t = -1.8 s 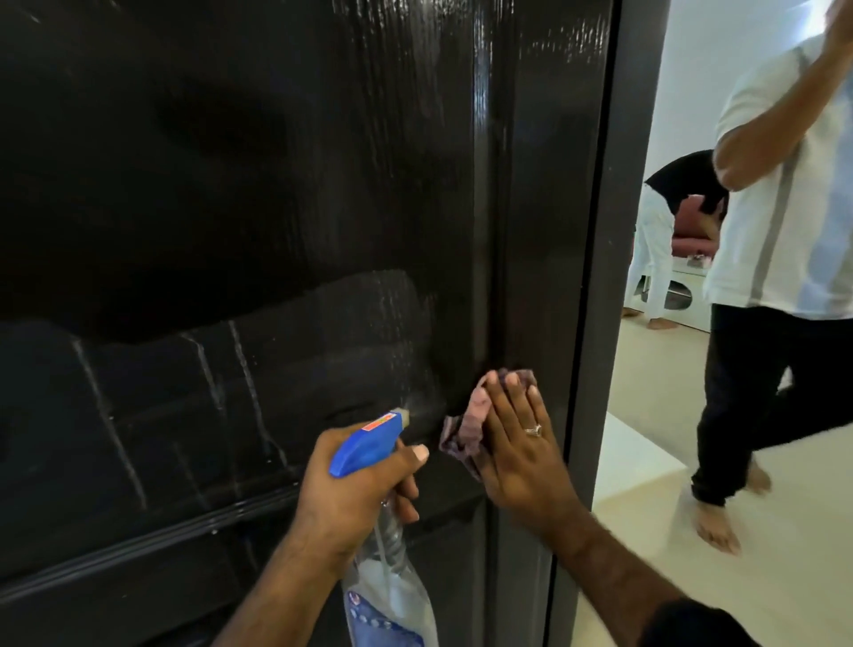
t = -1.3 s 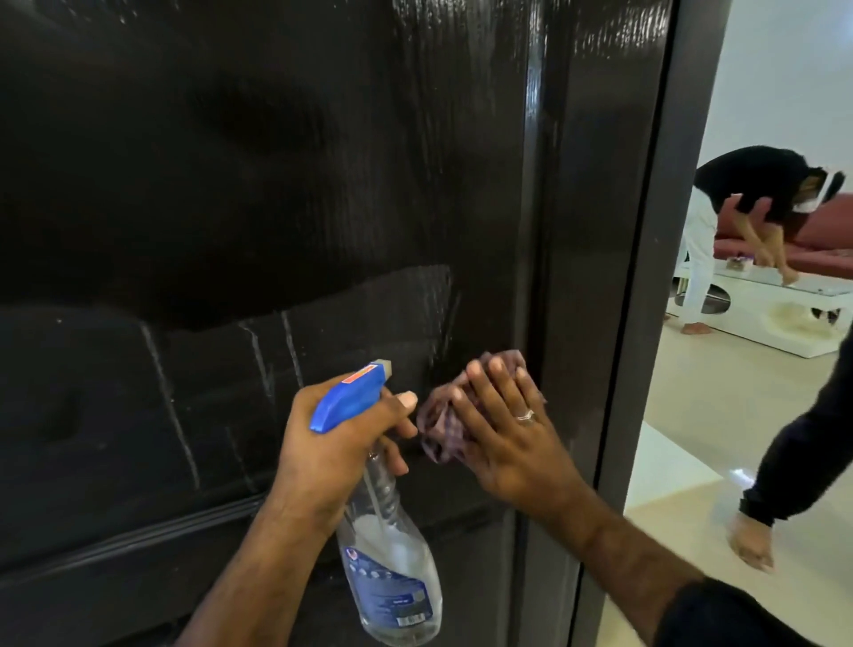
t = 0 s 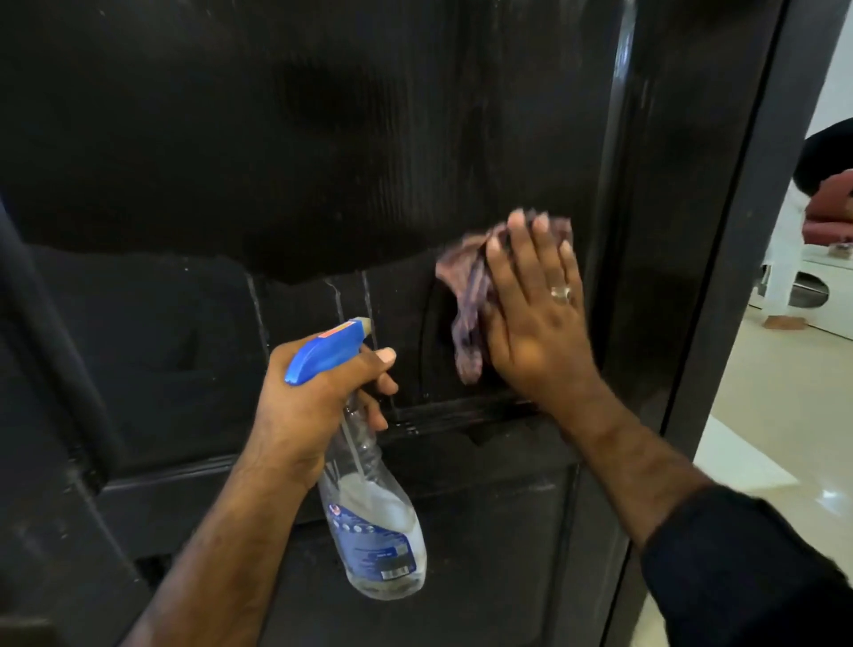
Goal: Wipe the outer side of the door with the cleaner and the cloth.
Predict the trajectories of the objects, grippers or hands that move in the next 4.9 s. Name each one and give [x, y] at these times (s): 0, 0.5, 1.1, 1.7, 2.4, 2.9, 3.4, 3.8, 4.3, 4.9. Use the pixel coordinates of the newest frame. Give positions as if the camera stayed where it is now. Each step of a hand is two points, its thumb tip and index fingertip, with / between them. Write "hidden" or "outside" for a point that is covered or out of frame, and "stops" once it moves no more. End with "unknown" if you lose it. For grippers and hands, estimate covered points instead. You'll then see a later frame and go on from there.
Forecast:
clear spray bottle with blue trigger head: [360, 464] [335, 516] [228, 526] [167, 534] [134, 538] [84, 592] outside outside outside outside
pink and purple checked cloth: [496, 280] [461, 288] [378, 240] [326, 253] [273, 431] [236, 335] [125, 252] [78, 229] [1, 219] [74, 337]
left hand: [385, 354]/[379, 366] [357, 389]/[350, 397] [267, 413]/[252, 428] [204, 405]/[192, 415] [164, 412]/[153, 409] [130, 463]/[98, 491] [30, 454]/[15, 469] outside outside outside
right hand: [488, 287]/[501, 227] [462, 297]/[463, 234] [374, 251]/[393, 185] [321, 271]/[329, 198] [279, 438]/[239, 390] [241, 363]/[212, 309] [113, 325]/[89, 243] [78, 260]/[31, 171] [24, 232]/outside [94, 354]/[29, 298]

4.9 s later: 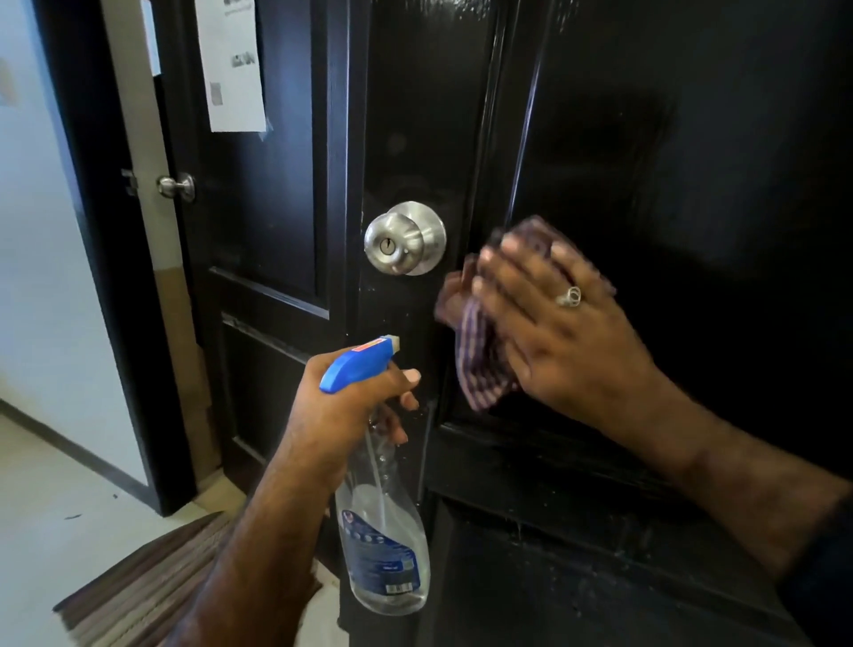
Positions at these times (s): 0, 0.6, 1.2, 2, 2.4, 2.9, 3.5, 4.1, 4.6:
clear spray bottle with blue trigger head: [376, 480] [354, 489] [307, 486] [296, 492] [298, 494] [308, 499] [314, 488] [303, 497] [371, 528]
pink and purple checked cloth: [507, 307] [469, 356] [386, 397] [411, 369] [409, 401] [425, 385] [410, 355] [385, 376] [467, 445]
left hand: [408, 374]/[399, 378] [385, 393]/[373, 406] [331, 385]/[329, 396] [323, 388]/[320, 403] [324, 388]/[320, 404] [333, 393]/[329, 408] [345, 386]/[341, 400] [331, 392]/[328, 405] [406, 434]/[408, 427]
right hand: [511, 325]/[493, 269] [455, 375]/[460, 312] [379, 419]/[355, 365] [412, 386]/[397, 327] [410, 428]/[390, 365] [424, 403]/[412, 339] [394, 375]/[393, 307] [379, 382]/[360, 322] [479, 462]/[468, 403]

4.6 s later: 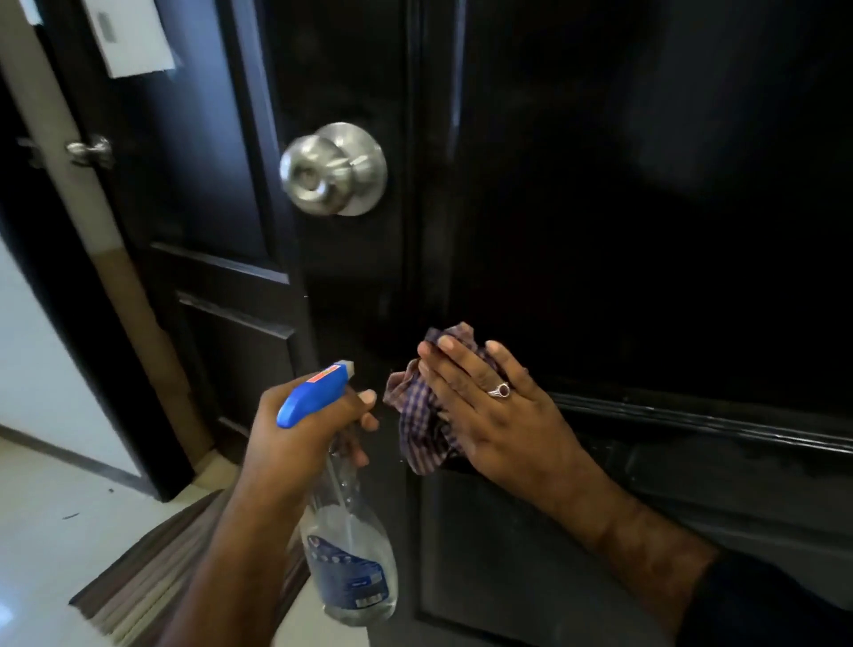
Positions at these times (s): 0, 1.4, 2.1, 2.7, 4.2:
clear spray bottle with blue trigger head: [339, 498] [659, 567] outside [800, 574] [829, 575]
pink and purple checked cloth: [437, 396] [837, 560] outside outside outside
left hand: [366, 395]/[367, 387] [731, 502]/[695, 510] outside [851, 505]/[821, 510] outside
right hand: [454, 411]/[433, 352] outside/[794, 505] outside outside outside

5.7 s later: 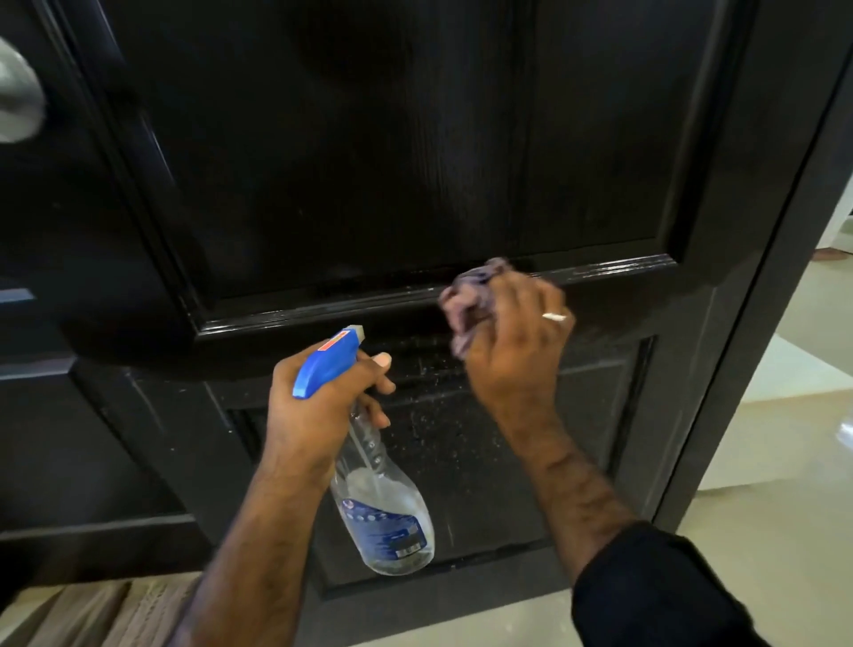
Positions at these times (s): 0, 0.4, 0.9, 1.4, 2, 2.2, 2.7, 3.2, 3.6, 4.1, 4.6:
clear spray bottle with blue trigger head: [368, 456] [331, 472] [326, 450] [293, 461] [243, 487] [217, 491] [170, 504] [121, 527] [117, 532] [56, 572] [35, 580]
pink and purple checked cloth: [477, 304] [551, 290] [474, 295] [394, 307] [350, 312] [294, 325] [249, 336] [202, 359] [195, 345] [144, 353] [152, 403]
left hand: [373, 360]/[370, 375] [346, 370]/[343, 384] [336, 365]/[336, 362] [303, 373]/[299, 373] [251, 389]/[243, 403] [226, 392]/[219, 396] [187, 400]/[175, 414] [134, 415]/[129, 436] [120, 419]/[119, 435] [59, 452]/[60, 469] [42, 478]/[50, 492]
right hand: [466, 325]/[474, 284] [569, 290]/[584, 271] [488, 297]/[503, 270] [392, 314]/[407, 285] [345, 324]/[366, 295] [311, 334]/[317, 297] [256, 352]/[262, 312] [205, 369]/[211, 332] [191, 336]/[212, 309] [174, 392]/[99, 354] [175, 435]/[118, 421]

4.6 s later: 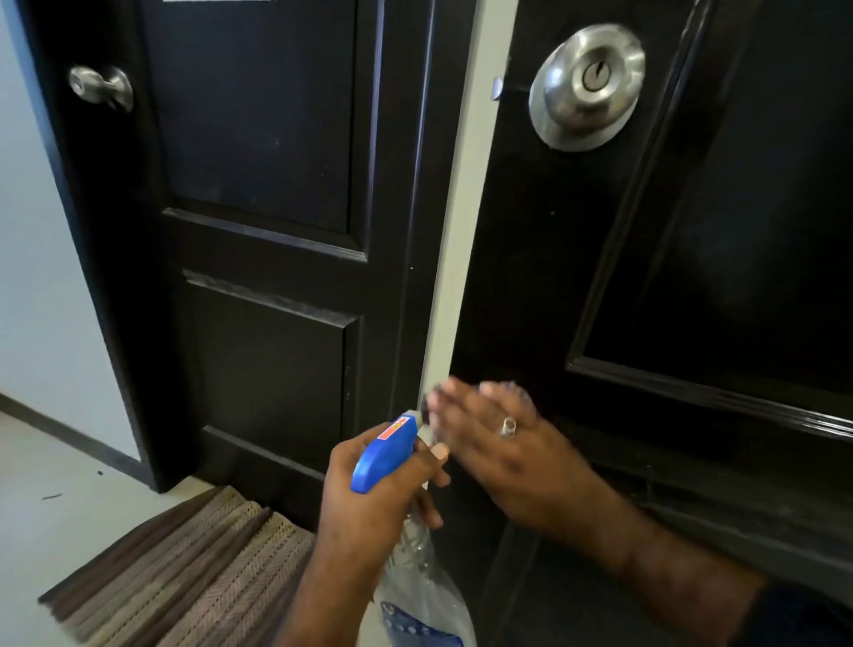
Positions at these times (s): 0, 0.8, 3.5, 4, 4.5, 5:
clear spray bottle with blue trigger head: [414, 556] [402, 588] outside outside outside outside
pink and purple checked cloth: [482, 407] [552, 430] outside outside outside outside
left hand: [437, 453]/[429, 468] [439, 479]/[425, 498] [802, 642]/[756, 640] unknown
right hand: [490, 448]/[451, 411] [554, 443]/[544, 400] outside unknown

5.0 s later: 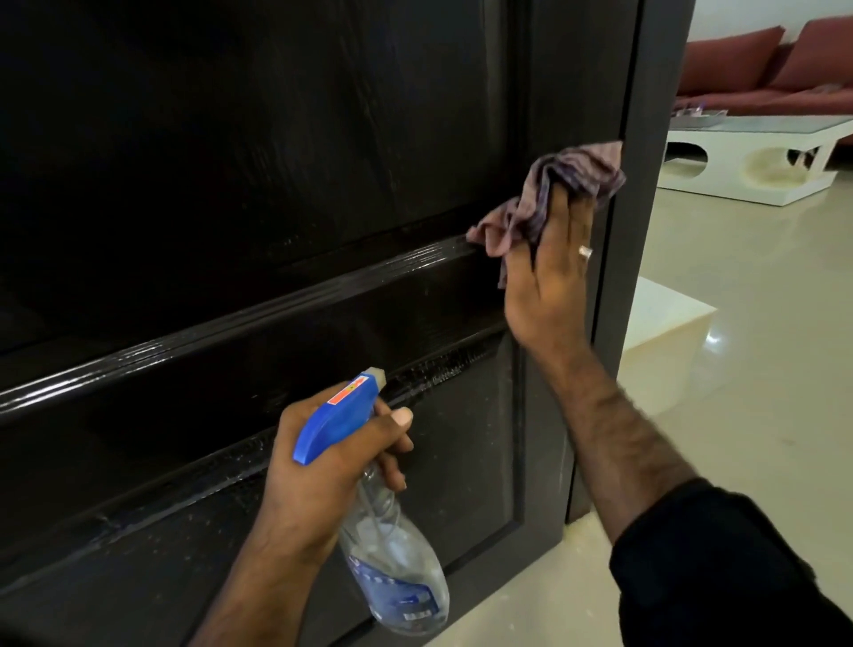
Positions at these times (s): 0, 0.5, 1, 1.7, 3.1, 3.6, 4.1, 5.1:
clear spray bottle with blue trigger head: [378, 507] [361, 503] [375, 475] [264, 539] outside outside outside outside
pink and purple checked cloth: [549, 200] [557, 223] [569, 223] [406, 346] outside [91, 581] [81, 595] outside
left hand: [406, 418]/[387, 435] [395, 399]/[377, 425] [407, 364]/[392, 389] [287, 417]/[277, 443] outside outside outside outside
right hand: [510, 231]/[556, 186] [524, 251]/[564, 208] [526, 232]/[579, 197] [394, 386]/[412, 322] outside [145, 588]/[64, 551] [123, 615]/[63, 555] outside

